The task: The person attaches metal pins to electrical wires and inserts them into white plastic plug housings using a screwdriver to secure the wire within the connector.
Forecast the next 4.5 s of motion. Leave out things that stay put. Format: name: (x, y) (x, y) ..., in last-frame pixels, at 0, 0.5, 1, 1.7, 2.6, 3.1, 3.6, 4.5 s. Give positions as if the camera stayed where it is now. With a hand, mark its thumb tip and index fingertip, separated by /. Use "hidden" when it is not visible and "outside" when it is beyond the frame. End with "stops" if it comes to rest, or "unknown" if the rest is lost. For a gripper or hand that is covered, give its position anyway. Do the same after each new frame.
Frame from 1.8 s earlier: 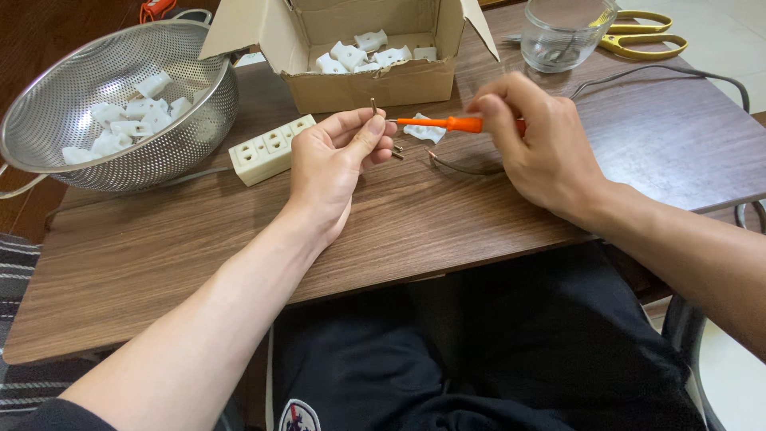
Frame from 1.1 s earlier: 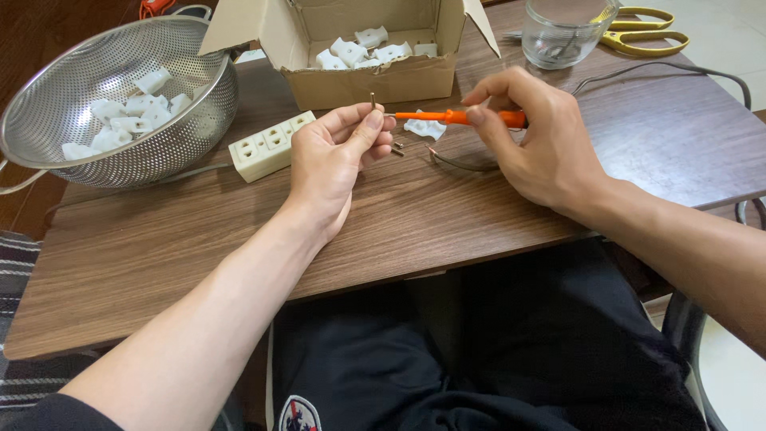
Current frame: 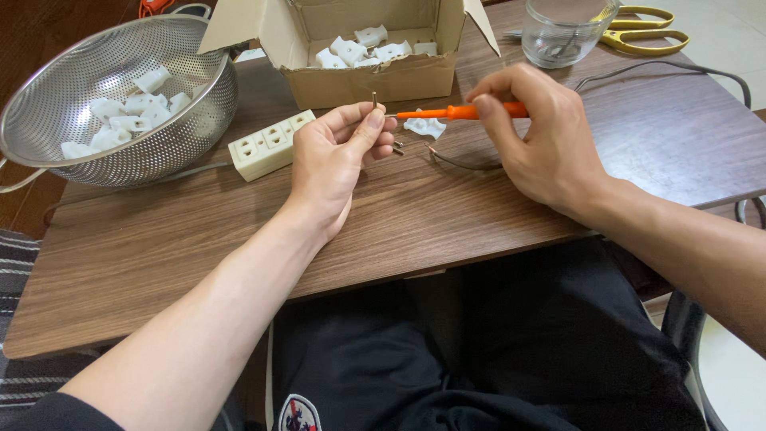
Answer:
brass plug pin: (375, 102) (368, 99) (380, 106) (385, 111) (384, 117) (383, 114) (384, 115) (436, 138)
grey electrical cable: (598, 77) (598, 77) (598, 77) (587, 80) (586, 80) (590, 82) (579, 109) (592, 121)
left hand: (383, 115)/(386, 110) (376, 112)/(377, 105) (387, 121)/(383, 91) (389, 122)/(390, 96) (398, 126)/(391, 104) (392, 123)/(390, 98) (394, 123)/(382, 106) (439, 150)/(439, 137)
right hand: (483, 96)/(476, 100) (488, 93)/(484, 101) (476, 116)/(484, 109) (435, 168)/(441, 159) (441, 164)/(445, 159) (447, 118)/(439, 100) (431, 144)/(440, 124) (445, 125)/(453, 135)

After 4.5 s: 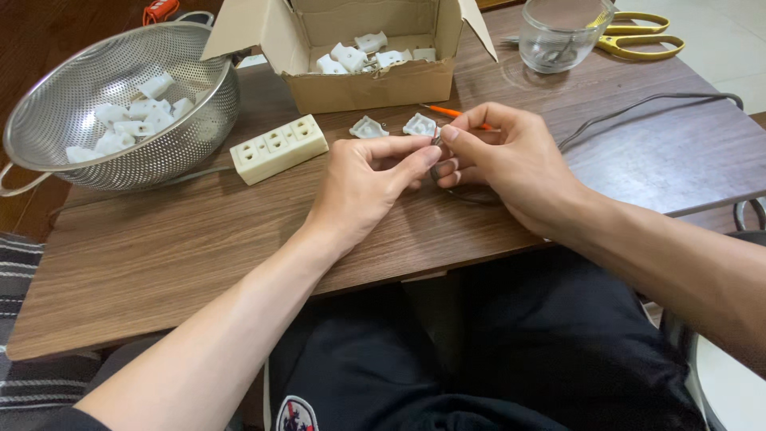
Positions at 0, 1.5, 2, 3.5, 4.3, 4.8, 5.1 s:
grey electrical cable: (584, 126) (577, 134) stops
left hand: (436, 154)/(436, 141) (428, 159)/(431, 148) (430, 164)/(434, 156) (428, 166)/(431, 150) (428, 168)/(438, 156) (439, 169)/(442, 167) (439, 169)/(441, 167)
right hand: (442, 130)/(451, 140) (439, 149)/(439, 151) (447, 143)/(449, 155) (443, 151)/(442, 152) (433, 160)/(432, 146) (440, 155)/(448, 155) (443, 153)/(450, 153)

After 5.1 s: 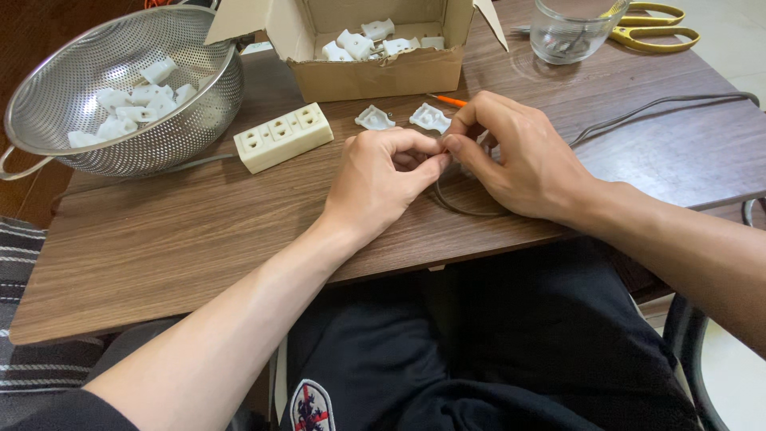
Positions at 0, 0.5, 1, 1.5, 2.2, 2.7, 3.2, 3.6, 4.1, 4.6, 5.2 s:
brass plug pin: hidden (443, 146) (447, 148) (451, 144) (449, 143) (444, 141) (437, 139) (432, 137) (415, 123) (398, 111) (399, 116)
grey electrical cable: (589, 129) (590, 131) (592, 132) (595, 134) (594, 134) (593, 133) (590, 135) (590, 128) (591, 125) (596, 115) (587, 110)
left hand: (448, 159)/(449, 157) (444, 152)/(445, 151) (442, 153)/(445, 140) (442, 149)/(450, 140) (439, 150)/(447, 144) (439, 150)/(445, 142) (437, 145)/(447, 131) (426, 136)/(440, 118) (430, 131)/(421, 98) (408, 111)/(410, 106) (409, 121)/(413, 102)
right hand: (452, 142)/(459, 143) (454, 137)/(459, 139) (454, 141)/(453, 141) (459, 137)/(459, 153) (455, 139)/(456, 144) (455, 137)/(461, 144) (451, 137)/(455, 141) (444, 142)/(438, 146) (440, 156)/(439, 146) (446, 145)/(435, 133) (452, 142)/(440, 134)

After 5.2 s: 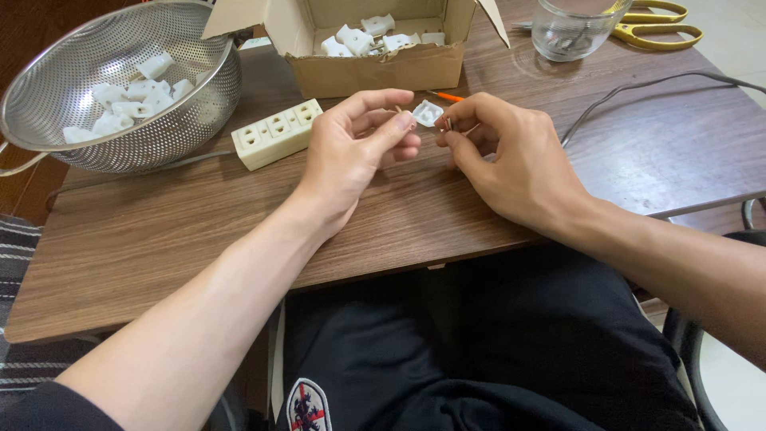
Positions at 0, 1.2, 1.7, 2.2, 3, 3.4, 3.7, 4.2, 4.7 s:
brass plug pin: (401, 113) (416, 121) (419, 122) (418, 123) (418, 122) (427, 127) stops
left hand: (411, 117)/(414, 98) (434, 129)/(425, 120) (435, 131)/(428, 120) (431, 127)/(434, 111) (431, 126)/(422, 113) (439, 135)/(440, 110) stops
right hand: (454, 139)/(442, 131) (437, 142)/(444, 123) (438, 142)/(445, 118) (454, 135)/(448, 116) (452, 138)/(449, 118) (439, 135)/(454, 136) (440, 133)/(455, 142) (443, 137)/(448, 143) (443, 139)/(443, 134)

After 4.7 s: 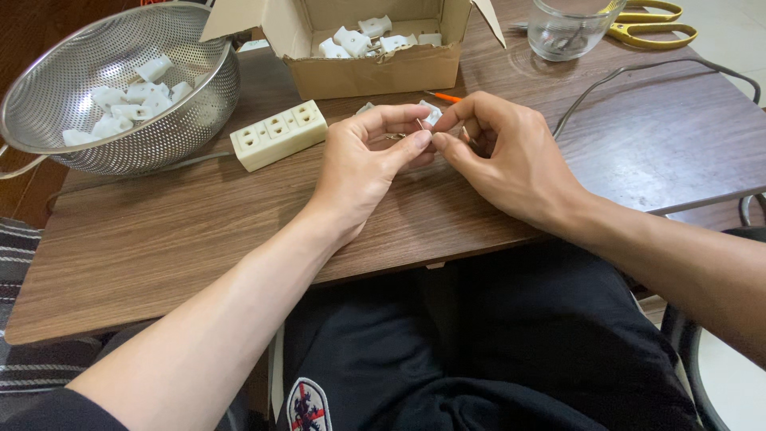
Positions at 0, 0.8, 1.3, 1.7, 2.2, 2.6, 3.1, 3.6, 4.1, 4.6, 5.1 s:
brass plug pin: (421, 126) (411, 120) (414, 122) (416, 123) (417, 123) (417, 125) (418, 123) (420, 128) (418, 124) (416, 118) (412, 113)
left hand: (432, 135)/(434, 113) (423, 127)/(416, 119) (427, 126)/(421, 120) (430, 130)/(424, 120) (431, 131)/(425, 120) (432, 133)/(424, 123) (434, 132)/(424, 120) (436, 138)/(427, 126) (432, 135)/(423, 122) (430, 126)/(426, 116) (424, 120)/(430, 118)
right hand: (438, 140)/(439, 134) (438, 133)/(439, 138) (432, 139)/(443, 130) (439, 137)/(444, 126) (443, 134)/(445, 120) (440, 135)/(444, 118) (449, 132)/(447, 117) (446, 135)/(446, 113) (438, 137)/(448, 116) (459, 143)/(449, 121) (447, 131)/(451, 114)

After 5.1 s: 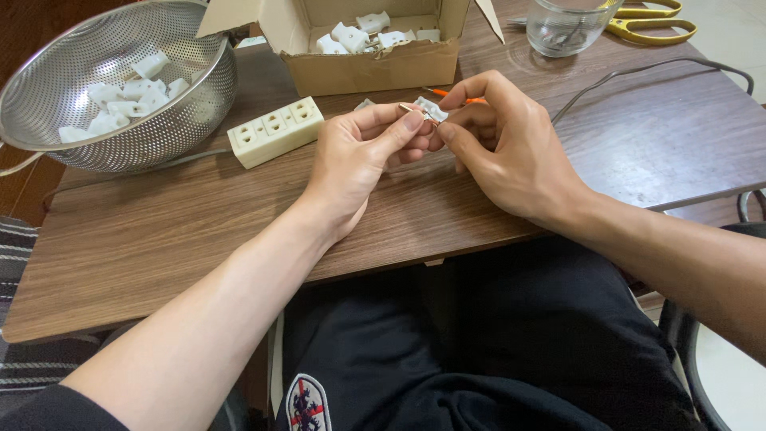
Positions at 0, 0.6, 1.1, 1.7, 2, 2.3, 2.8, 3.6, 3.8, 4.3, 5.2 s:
brass plug pin: (409, 110) (411, 112) (409, 113) (413, 115) (413, 113) (414, 114) (410, 115) (414, 114) (415, 118) (419, 123) (409, 114)
left hand: (422, 116)/(428, 114) (421, 121)/(425, 116) (418, 120)/(420, 112) (422, 125)/(426, 120) (422, 123)/(426, 119) (426, 122)/(426, 117) (421, 124)/(419, 118) (424, 125)/(427, 117) (428, 128)/(427, 124) (434, 137)/(428, 129) (418, 119)/(423, 99)
right hand: (445, 128)/(449, 111) (440, 134)/(439, 124) (428, 139)/(441, 126) (433, 145)/(441, 131) (436, 139)/(440, 134) (437, 136)/(439, 131) (435, 130)/(440, 133) (430, 139)/(436, 137) (430, 141)/(440, 138) (437, 141)/(444, 140) (441, 132)/(446, 125)

